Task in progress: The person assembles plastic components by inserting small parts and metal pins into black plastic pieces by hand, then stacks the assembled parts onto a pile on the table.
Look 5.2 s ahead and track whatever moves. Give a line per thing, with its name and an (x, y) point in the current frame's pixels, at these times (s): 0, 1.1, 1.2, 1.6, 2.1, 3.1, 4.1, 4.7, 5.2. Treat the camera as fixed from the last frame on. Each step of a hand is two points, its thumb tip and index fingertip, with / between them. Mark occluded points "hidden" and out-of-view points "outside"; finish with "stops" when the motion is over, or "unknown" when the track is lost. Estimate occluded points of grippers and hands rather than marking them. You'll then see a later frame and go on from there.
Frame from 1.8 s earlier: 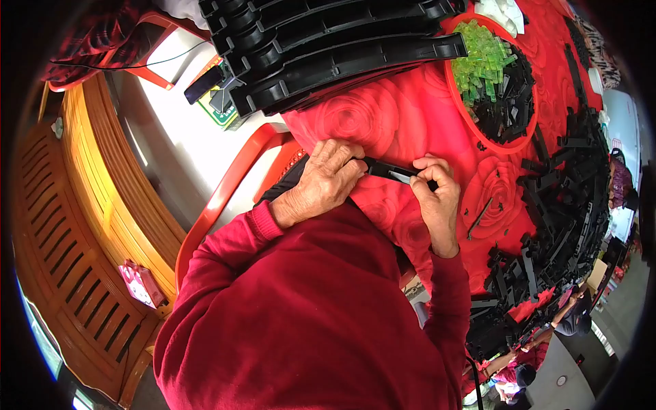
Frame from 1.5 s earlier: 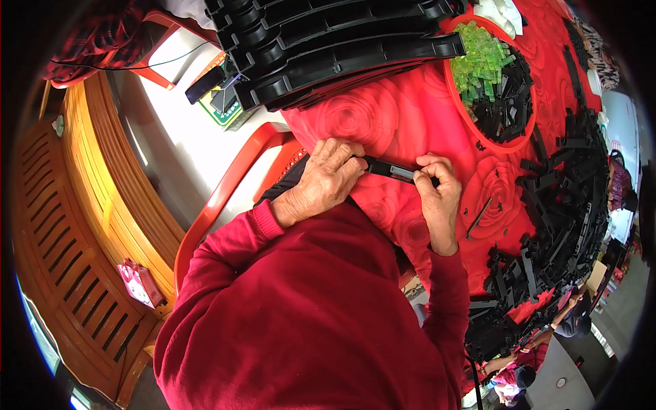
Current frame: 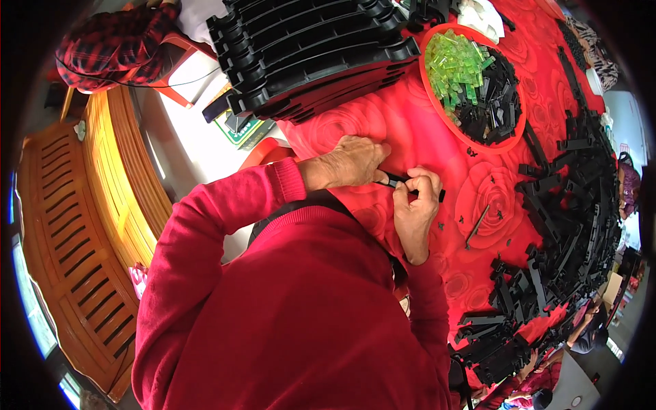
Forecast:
long black plastic piece: (395, 181) (397, 178) (398, 178) (401, 180) (402, 181) (407, 183) stops
thin metal pin tool: (477, 225) (477, 225) (477, 225) (477, 225) (477, 225) (468, 206) (421, 189) (418, 188) hidden
left hand: (382, 183)/(373, 161) (382, 180)/(369, 161) (384, 179)/(370, 160) (389, 184)/(374, 155) (395, 185)/(377, 156) (398, 181)/(392, 165) stops
right hand: (400, 186)/(409, 189) (410, 186)/(411, 183) (413, 190)/(410, 183) (423, 197)/(418, 185) (425, 201)/(422, 187) (503, 206)/(494, 196) (483, 179)/(453, 176) (474, 172)/(446, 174) (471, 177)/(444, 182)

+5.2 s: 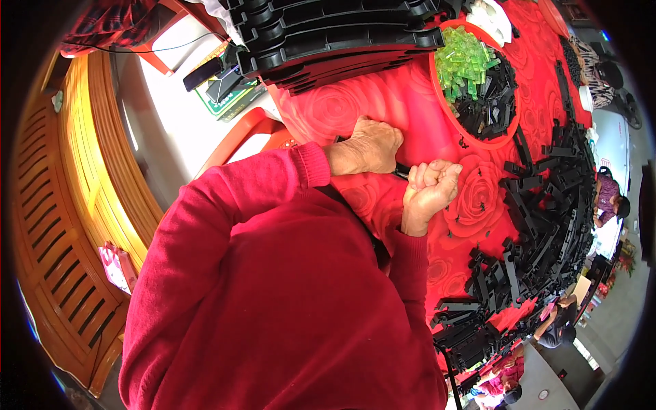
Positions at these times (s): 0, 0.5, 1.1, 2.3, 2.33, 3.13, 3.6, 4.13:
left hand: (388, 163)/(385, 148) (385, 163)/(384, 149) (389, 163)/(388, 149) (386, 163)/(384, 151) (386, 163)/(384, 151) (364, 155)/(362, 131) (361, 174)/(368, 155) (363, 171)/(373, 162)
right hand: (464, 167)/(436, 169) (457, 166)/(428, 168) (463, 158)/(436, 161) (459, 166)/(433, 166) (458, 164)/(432, 166) (494, 229)/(476, 218) (451, 190)/(445, 197) (443, 184)/(441, 194)

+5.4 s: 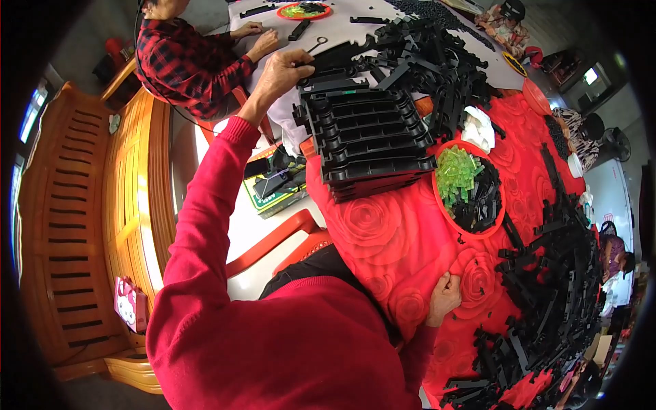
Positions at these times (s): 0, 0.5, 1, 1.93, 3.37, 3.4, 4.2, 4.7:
long black plastic piece: (326, 74) (347, 91) hidden hidden hidden hidden hidden hidden
long black plastic piece: hidden hidden hidden hidden (435, 254) (428, 255) (403, 255) (405, 254)
left hand: (312, 71)/(311, 62) (329, 95)/(331, 90) (311, 70)/(316, 79) (300, 89)/(313, 75) (370, 245)/(378, 228) (371, 245)/(378, 226) (377, 249)/(386, 234) (378, 249)/(388, 234)
right hand: (448, 273)/(446, 282) (447, 274)/(446, 282) (444, 275)/(444, 281) (468, 273)/(474, 273) (448, 281)/(451, 267) (443, 281)/(444, 267) (461, 243)/(463, 236) (465, 202)/(471, 198)

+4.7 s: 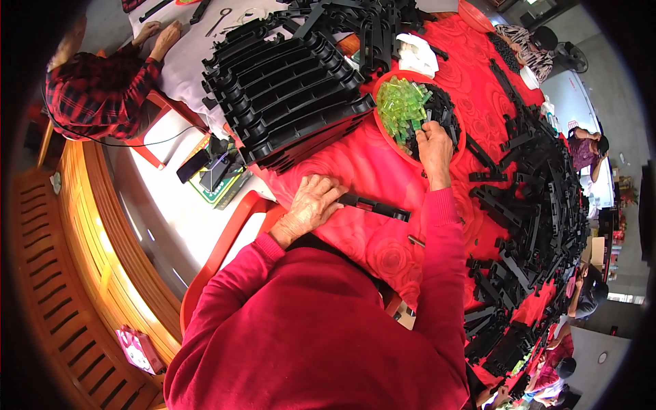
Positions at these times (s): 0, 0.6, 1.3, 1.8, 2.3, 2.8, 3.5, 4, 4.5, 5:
thin metal pin tool: (419, 243) (419, 243) (419, 243) (419, 243) (419, 243) (419, 243) (419, 243) (400, 231) (381, 218) (360, 206)
long black plastic piece: (369, 205) (370, 203) (364, 203) (365, 204) (365, 202) (364, 202) (358, 204) (358, 206) (355, 207) (348, 206)
small translucent insert: (428, 117) (411, 159) (362, 206) (365, 206) hidden hidden hidden (352, 207) (348, 208) (347, 208)
left hand: (339, 208)/(345, 189) (340, 206)/(346, 187) (338, 210)/(344, 189) (350, 215)/(356, 202) (350, 212)/(357, 201) (350, 211)/(355, 201) (348, 210)/(352, 200) (336, 209)/(337, 204) (331, 209)/(335, 185) (334, 215)/(333, 195)
right hand: (420, 133)/(425, 128) (419, 168)/(420, 164) (375, 211)/(372, 205) (373, 211)/(374, 207) (371, 214)/(371, 205) (364, 209)/(369, 196) (362, 208)/(361, 193) (406, 227)/(412, 215) (422, 236)/(423, 232) (397, 178)/(381, 181)

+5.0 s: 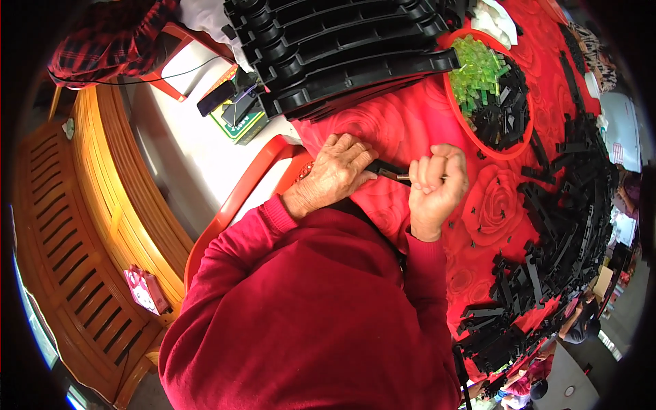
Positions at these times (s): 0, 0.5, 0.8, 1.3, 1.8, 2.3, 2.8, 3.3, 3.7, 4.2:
thin metal pin tool: (407, 178) (386, 171) (418, 178) (472, 192) (491, 222) (400, 177) (397, 176) (415, 181) (492, 187) (483, 197)
right hand: (457, 157)/(438, 155) (422, 148)/(409, 146) (411, 147)/(397, 147) (503, 188)/(485, 168) (504, 208)/(498, 198) (440, 160)/(432, 149) (430, 157)/(417, 152) (459, 171)/(452, 161) (491, 181)/(498, 175) (509, 106)/(515, 99)

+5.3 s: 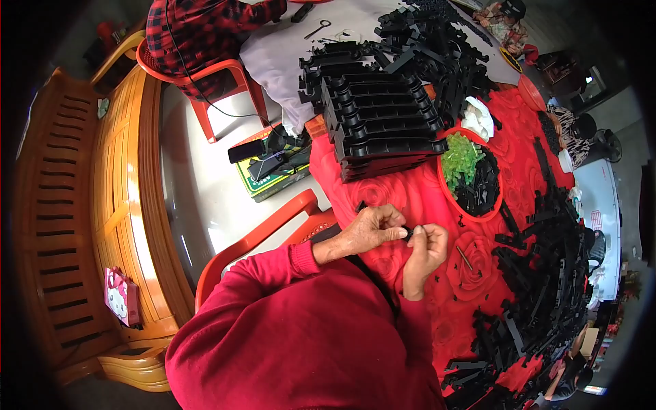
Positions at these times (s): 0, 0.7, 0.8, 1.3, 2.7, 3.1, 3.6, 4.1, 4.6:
small flat black strip: (408, 234) (405, 249) (403, 249) (403, 250) (394, 236) (394, 237) (392, 234) stops
left hand: (403, 233)/(401, 221) (395, 246)/(397, 247) (395, 242)/(397, 245) (395, 245)/(390, 254) (379, 269)/(379, 261) (380, 243)/(384, 230) (384, 224)/(385, 217) (378, 228)/(379, 217) (378, 229)/(375, 216)
right hand: (421, 226)/(426, 229) (413, 249)/(419, 244) (415, 248)/(417, 248) (412, 254)/(411, 258) (403, 237)/(404, 240) (403, 237)/(405, 243) (402, 235)/(404, 242) (399, 233)/(403, 238) (397, 231)/(401, 237)

